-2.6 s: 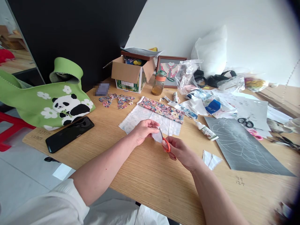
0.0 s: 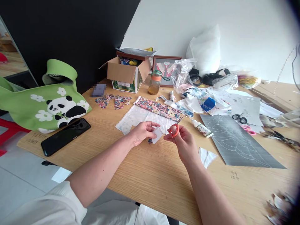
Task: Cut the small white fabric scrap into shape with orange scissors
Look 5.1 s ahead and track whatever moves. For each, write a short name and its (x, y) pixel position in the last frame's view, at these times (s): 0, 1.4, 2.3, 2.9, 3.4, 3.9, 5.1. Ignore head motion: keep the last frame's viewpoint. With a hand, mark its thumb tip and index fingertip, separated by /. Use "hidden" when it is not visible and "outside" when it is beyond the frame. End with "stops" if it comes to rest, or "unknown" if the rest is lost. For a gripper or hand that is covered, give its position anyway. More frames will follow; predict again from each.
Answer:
orange-handled scissors: (175, 129) (159, 139) stops
small white fabric scrap: (157, 134) (152, 125) (152, 127) stops
left hand: (158, 138)/(161, 127) (155, 128)/(153, 122) (155, 130)/(154, 123) (155, 129)/(155, 126) (155, 130)/(154, 123) stops
right hand: (171, 126)/(172, 131) (156, 139)/(158, 145) (156, 140)/(160, 146) (156, 140)/(161, 147) (156, 140)/(161, 147) stops

